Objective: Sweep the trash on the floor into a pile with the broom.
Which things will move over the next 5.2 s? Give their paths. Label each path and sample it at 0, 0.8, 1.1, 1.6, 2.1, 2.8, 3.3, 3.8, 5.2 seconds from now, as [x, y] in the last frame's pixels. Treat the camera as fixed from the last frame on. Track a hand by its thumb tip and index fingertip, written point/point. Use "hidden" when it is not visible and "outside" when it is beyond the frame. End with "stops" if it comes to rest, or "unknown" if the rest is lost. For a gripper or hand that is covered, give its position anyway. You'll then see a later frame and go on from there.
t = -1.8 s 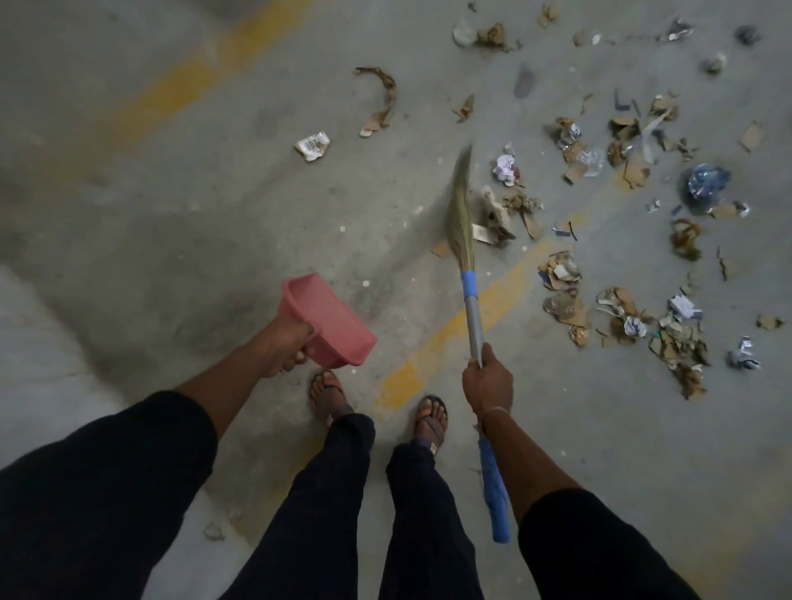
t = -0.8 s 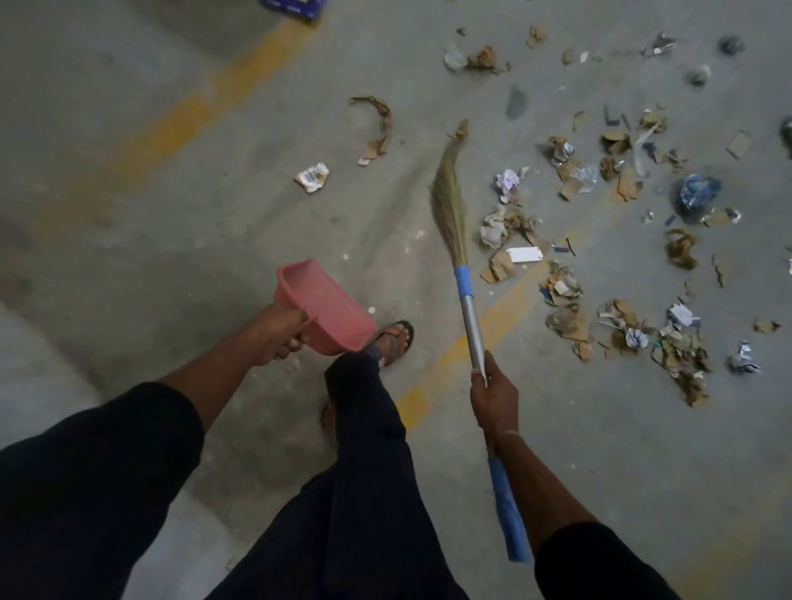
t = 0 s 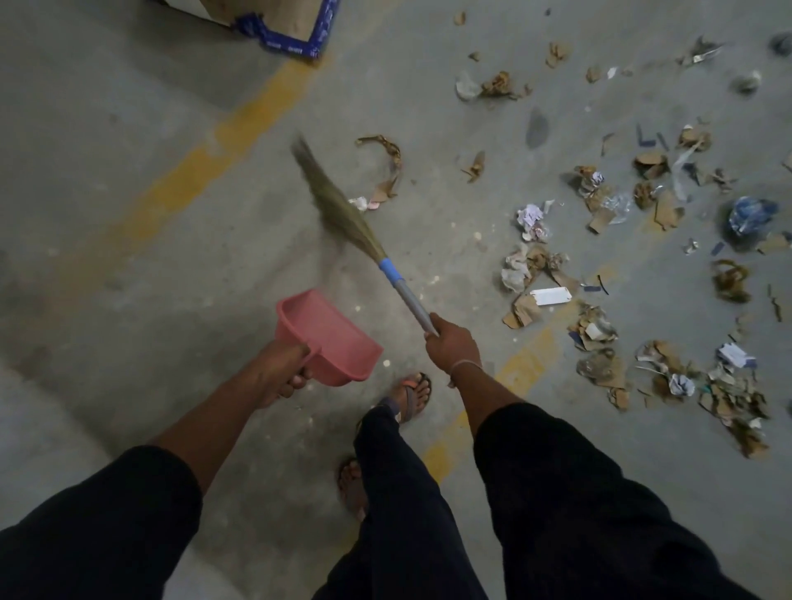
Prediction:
grass broom with blue handle: [391, 272] [512, 258] [501, 267] [587, 273] [510, 153] [467, 74] [535, 97] [520, 2] outside
red plastic dustpan: [328, 338] [390, 296] [417, 271] [428, 237] [390, 146] [352, 102] [363, 78] [419, 30] outside
paper and cardboard scraps: [637, 285] [695, 272] [695, 270] [705, 249] [674, 194] [648, 163] [667, 163] [658, 270] [658, 270]
left hand: [314, 348]/[310, 366] [372, 304]/[368, 321] [398, 279]/[393, 291] [410, 241]/[404, 249] [372, 150]/[359, 159] [339, 107]/[323, 116] [345, 79]/[332, 89] [404, 29]/[387, 42] outside
right hand: [428, 333]/[432, 313] [480, 330]/[477, 319] [494, 323]/[490, 319] [531, 327]/[524, 317] [452, 222]/[479, 219] [438, 124]/[424, 129] [456, 129]/[464, 142] [477, 61]/[490, 62] [567, 11]/[587, 16]

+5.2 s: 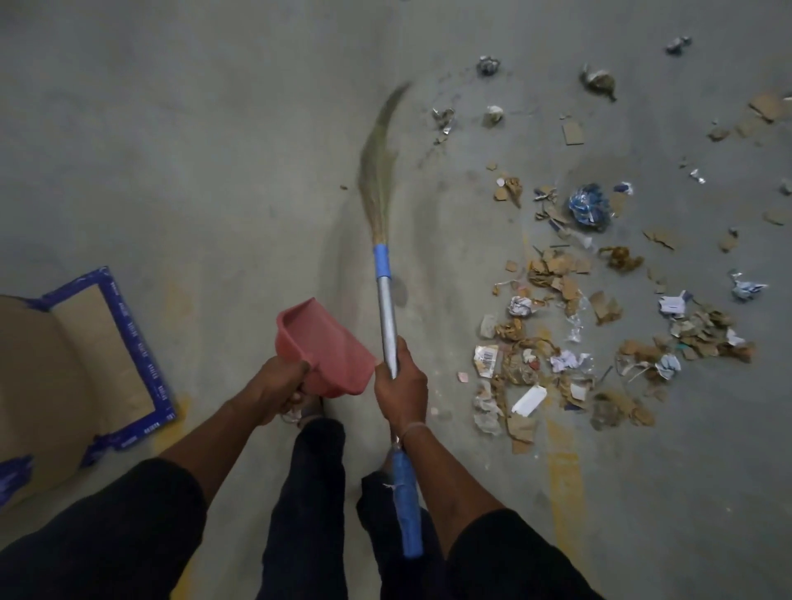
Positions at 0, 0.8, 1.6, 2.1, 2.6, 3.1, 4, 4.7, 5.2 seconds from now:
grass broom with blue handle: [382, 270] [431, 248] [415, 143] [475, 135] [533, 152] [510, 183] [547, 191] [569, 116] outside
red plastic dustpan: [324, 349] [274, 280] [322, 198] [374, 168] [420, 145] [443, 137] [444, 88] [432, 36] [441, 22]
paper and cardboard scraps: [588, 315] [538, 280] [566, 225] [597, 216] [620, 205] [615, 221] [617, 222] [619, 161] [643, 106]
crumpled blue plastic wrapper: [589, 207] [589, 207] [589, 207] [589, 207] [589, 207] [589, 207] [589, 207] [630, 204] [632, 198]
left hand: [314, 362]/[308, 378] [262, 291]/[254, 306] [308, 204]/[297, 220] [362, 174]/[351, 184] [405, 145]/[391, 153] [432, 133]/[413, 142] [432, 84]/[415, 93] [422, 32]/[402, 48] [433, 15]/[414, 36]
right hand: [383, 365]/[395, 337] [381, 300]/[392, 299] [381, 212]/[402, 208] [451, 174]/[442, 180] [475, 182]/[479, 190] [480, 220]/[479, 225] [503, 222]/[499, 231] [518, 140]/[513, 152] [493, 50]/[507, 51]

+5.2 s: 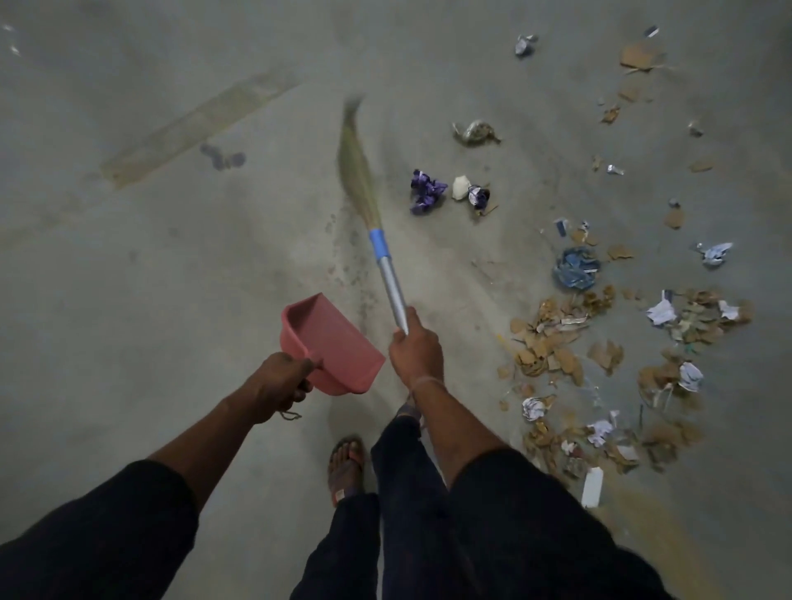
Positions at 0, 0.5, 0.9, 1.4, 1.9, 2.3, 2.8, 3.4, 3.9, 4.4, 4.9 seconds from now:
grass broom with blue handle: [380, 247] [451, 249] [503, 240] [516, 257] [511, 233] [459, 251] [526, 288] [545, 217] [455, 98] [579, 153] [574, 131]
red plastic dustpan: [330, 345] [355, 308] [378, 272] [394, 239] [382, 200] [376, 198] [404, 216] [399, 185] [393, 139] [443, 115] [494, 95]
paper and cardboard scraps: [600, 365] [618, 333] [642, 324] [628, 317] [610, 291] [614, 287] [617, 315] [614, 318] [614, 318] [648, 275] [685, 248]
crumpled blue plastic wrapper: [575, 268] [575, 268] [575, 268] [575, 268] [603, 281] [602, 298] stops
crumpled purple wrapper: [427, 192] [476, 206] [542, 239] [541, 244] [560, 286] stops
left hand: [320, 355]/[313, 380] [345, 316]/[336, 340] [369, 281]/[359, 304] [382, 244]/[368, 265] [370, 199]/[354, 221] [366, 200]/[353, 217] [392, 213]/[376, 233] [388, 184]/[372, 204] [381, 139]/[362, 153] [434, 109]/[409, 131] [485, 93]/[464, 107]
right hand: [399, 331]/[409, 307] [433, 309]/[425, 310] [453, 299]/[452, 295] [490, 305]/[480, 309] [471, 280]/[463, 286] [456, 313]/[445, 315] [499, 353]/[510, 351] [506, 273]/[501, 276] [453, 163]/[446, 166] [521, 176]/[510, 183] [545, 170]/[534, 174]

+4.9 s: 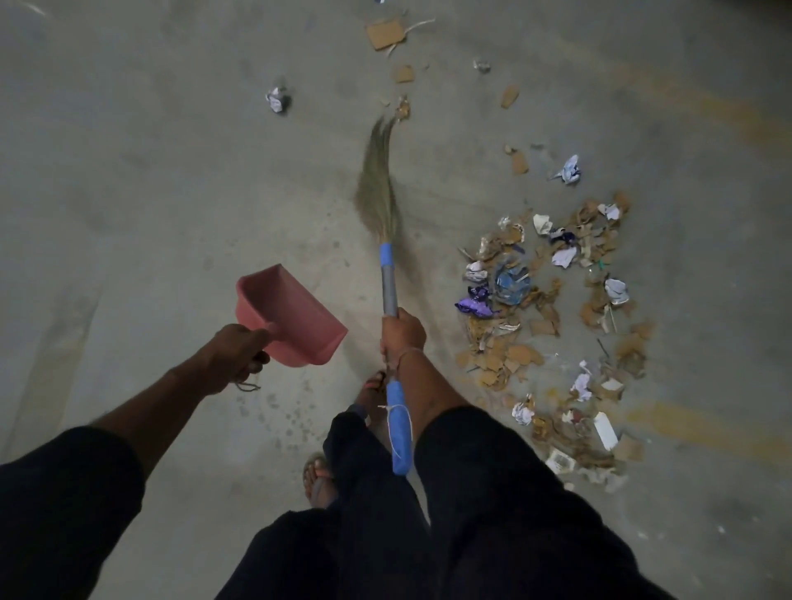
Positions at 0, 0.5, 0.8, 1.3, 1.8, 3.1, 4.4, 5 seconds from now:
grass broom with blue handle: [386, 262] [469, 254] [405, 253] [388, 181] [180, 103] [253, 39] outside outside
red plastic dustpan: [290, 317] [313, 290] [275, 275] [189, 204] [134, 173] [167, 99] [220, 29] [259, 6]
paper and cardboard scraps: [551, 328] [554, 316] [532, 313] [486, 277] [552, 322] [552, 322] [552, 322] [549, 284]
left hand: [279, 328]/[272, 353] [300, 299]/[291, 326] [264, 282]/[252, 308] [173, 211]/[171, 241] [119, 182]/[113, 210] [151, 101]/[144, 132] [208, 31]/[195, 60] [246, 6]/[227, 29]
right hand: [389, 321]/[381, 324] [423, 326]/[432, 321] [390, 319]/[393, 319] [347, 248]/[364, 252] [219, 184]/[225, 176] [251, 103]/[252, 109] [304, 7]/[300, 12] unknown

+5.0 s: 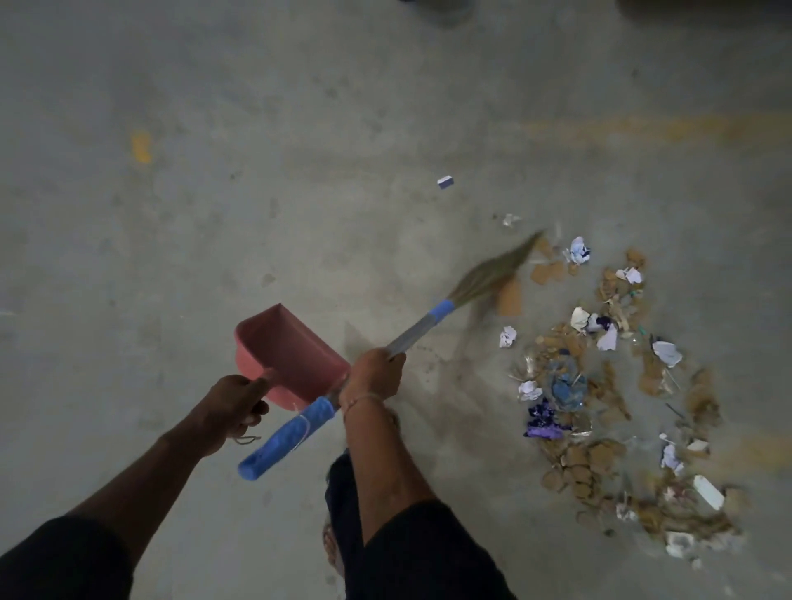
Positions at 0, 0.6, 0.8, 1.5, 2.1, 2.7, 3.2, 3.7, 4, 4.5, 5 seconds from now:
grass broom with blue handle: [368, 238] [424, 234] [446, 254] [484, 259] [546, 305] [488, 167] [582, 236] [615, 154] [553, 62] [568, 130] [620, 104]
red plastic dustpan: [288, 358] [310, 327] [319, 316] [341, 267] [363, 239] [405, 172] [493, 137] [509, 114] [490, 85] [488, 52] [509, 55]
paper and cardboard scraps: [616, 395] [623, 393] [623, 393] [623, 393] [628, 381] [616, 398] stops
left hand: [278, 370]/[268, 404] [295, 336]/[283, 370] [305, 323]/[290, 351] [319, 271]/[301, 286] [343, 237]/[323, 250] [388, 169]/[368, 178] [474, 132]/[458, 139] [491, 106]/[475, 117] [474, 78]/[463, 87] [469, 43]/[459, 46] [496, 41]/[479, 53]

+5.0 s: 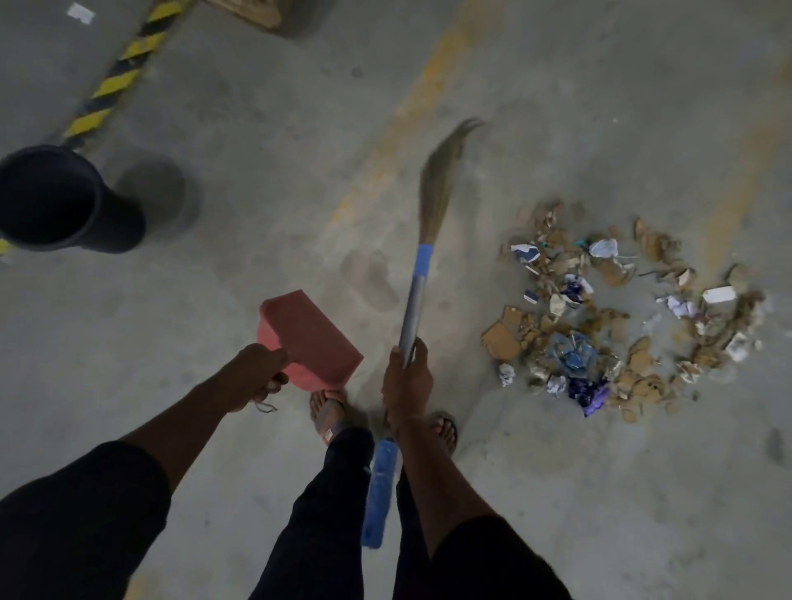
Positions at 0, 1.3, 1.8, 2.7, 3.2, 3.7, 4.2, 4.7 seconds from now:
grass broom with blue handle: [422, 268] [545, 196] [643, 226] [633, 216] [652, 132] [692, 136] [779, 154] [740, 150]
red plastic dustpan: [308, 341] [412, 216] [495, 160] [546, 93] [574, 42] [624, 32] [709, 55] [735, 90]
paper and cardboard scraps: [606, 315] [606, 315] [646, 311] [642, 310] [648, 306] [648, 306] [719, 266] outside
left hand: [290, 355]/[288, 371] [394, 222]/[380, 232] [479, 166]/[464, 170] [530, 83]/[518, 85] [553, 32]/[545, 30] [610, 16]/[598, 14] [696, 39]/[689, 32] [730, 70]/[717, 65]
right hand: [397, 347]/[410, 338] [511, 236]/[504, 246] [591, 258]/[584, 266] [582, 249]/[596, 257] [602, 174]/[614, 179] [654, 152]/[641, 161] [717, 152]/[708, 154] [691, 149]/[687, 167]

